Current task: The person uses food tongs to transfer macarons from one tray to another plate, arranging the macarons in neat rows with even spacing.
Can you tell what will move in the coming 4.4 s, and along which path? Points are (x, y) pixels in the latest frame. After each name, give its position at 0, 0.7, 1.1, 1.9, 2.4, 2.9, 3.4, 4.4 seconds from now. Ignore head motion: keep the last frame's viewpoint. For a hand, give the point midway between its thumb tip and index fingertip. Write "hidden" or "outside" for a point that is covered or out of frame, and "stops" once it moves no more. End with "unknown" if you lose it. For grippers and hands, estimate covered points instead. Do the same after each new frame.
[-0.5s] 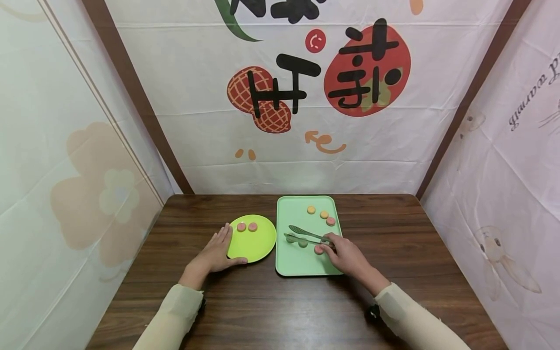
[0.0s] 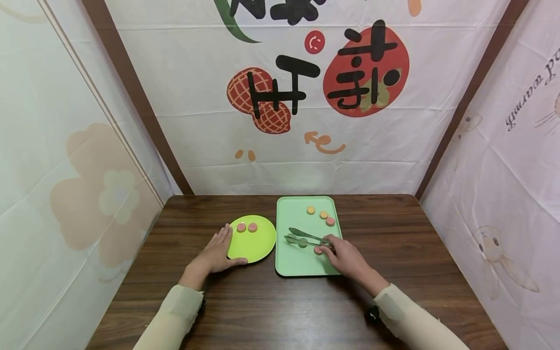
metal food tongs: (309, 238) (309, 239) (308, 239) (307, 237) (305, 236) (303, 235) (302, 235) (295, 231)
green macaron: (291, 238) (291, 238) (291, 237) (290, 236) (287, 234) (285, 233) (283, 232) (277, 228)
right hand: (309, 246) (308, 246) (308, 246) (307, 244) (304, 244) (302, 242) (301, 241) (295, 236)

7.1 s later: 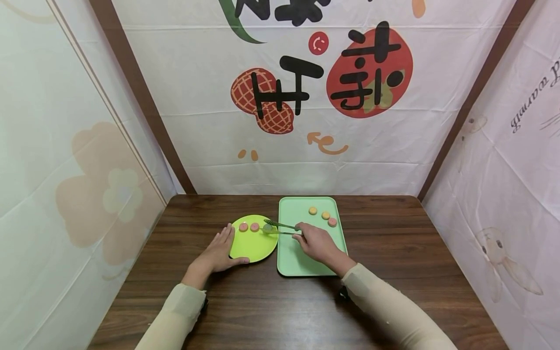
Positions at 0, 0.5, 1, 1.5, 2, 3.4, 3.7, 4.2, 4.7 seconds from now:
metal food tongs: (285, 229) (285, 230) (285, 230) (285, 230) (284, 230) (285, 231) (285, 231) (289, 229) (296, 225)
right hand: (282, 233) (282, 233) (281, 233) (281, 234) (280, 234) (282, 235) (283, 235) (288, 234) (295, 231)

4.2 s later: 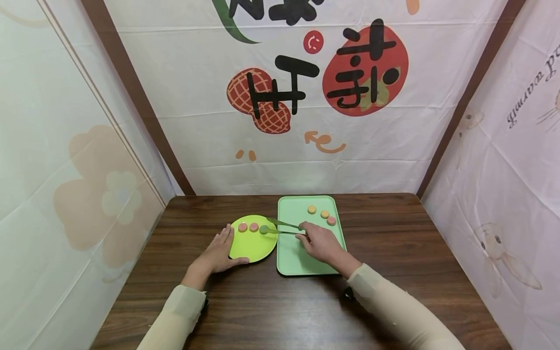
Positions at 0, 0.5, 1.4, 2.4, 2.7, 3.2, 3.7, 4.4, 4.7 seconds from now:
metal food tongs: (288, 228) (295, 224) (312, 217) (324, 213) stops
right hand: (286, 233) (293, 230) (310, 224) (320, 220) stops

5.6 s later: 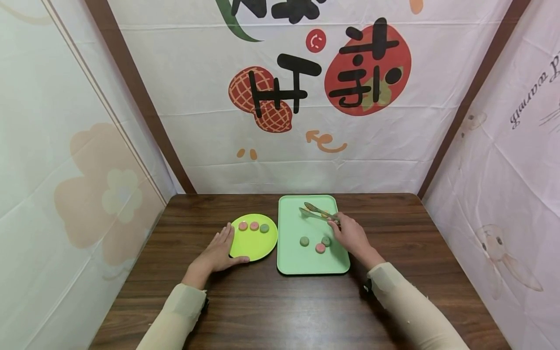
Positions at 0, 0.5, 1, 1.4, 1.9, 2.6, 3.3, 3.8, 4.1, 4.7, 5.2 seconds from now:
metal food tongs: (320, 214) (316, 215) (311, 217) (308, 219) (303, 222) (296, 225) (288, 229) (283, 230) (278, 230) (270, 231) (264, 232)
yellow macaron: (306, 209) (301, 210) (296, 213) (293, 214) (288, 218) (278, 222) (269, 225) (264, 227) (260, 228) (252, 229) (247, 231)
right hand: (318, 220) (314, 221) (310, 223) (307, 225) (302, 229) (293, 232) (286, 235) (281, 236) (277, 236) (270, 236) (265, 235)

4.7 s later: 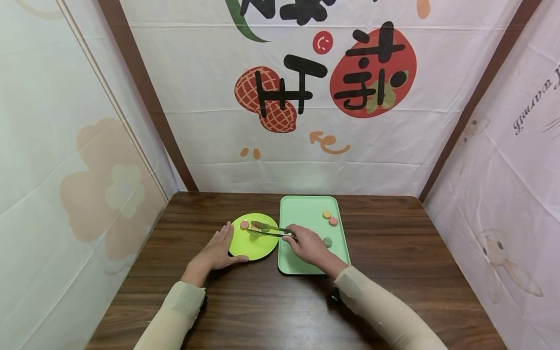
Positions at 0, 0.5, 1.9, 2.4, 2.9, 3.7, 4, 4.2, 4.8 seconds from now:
metal food tongs: (272, 230) (267, 231) (259, 233) (259, 232) (259, 233) (258, 232) (258, 230) (261, 227) (276, 222)
yellow macaron: (255, 228) (249, 230) (242, 233) stops
right hand: (272, 235) (267, 234) (259, 235) (258, 236) (258, 236) (258, 236) (259, 233) (262, 230) (277, 227)

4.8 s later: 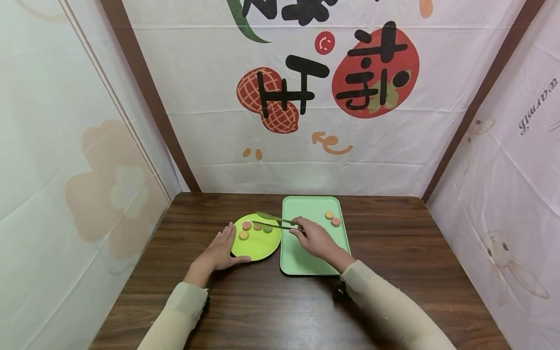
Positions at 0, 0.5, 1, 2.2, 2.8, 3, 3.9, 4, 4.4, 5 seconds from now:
metal food tongs: (278, 223) (292, 222) (307, 223) (328, 232) (331, 239) (332, 241) (330, 242) (330, 242) (329, 241) (323, 240)
right hand: (279, 227) (293, 227) (307, 229) (329, 237) (332, 245) (332, 246) (330, 248) (331, 248) (329, 248) (324, 245)

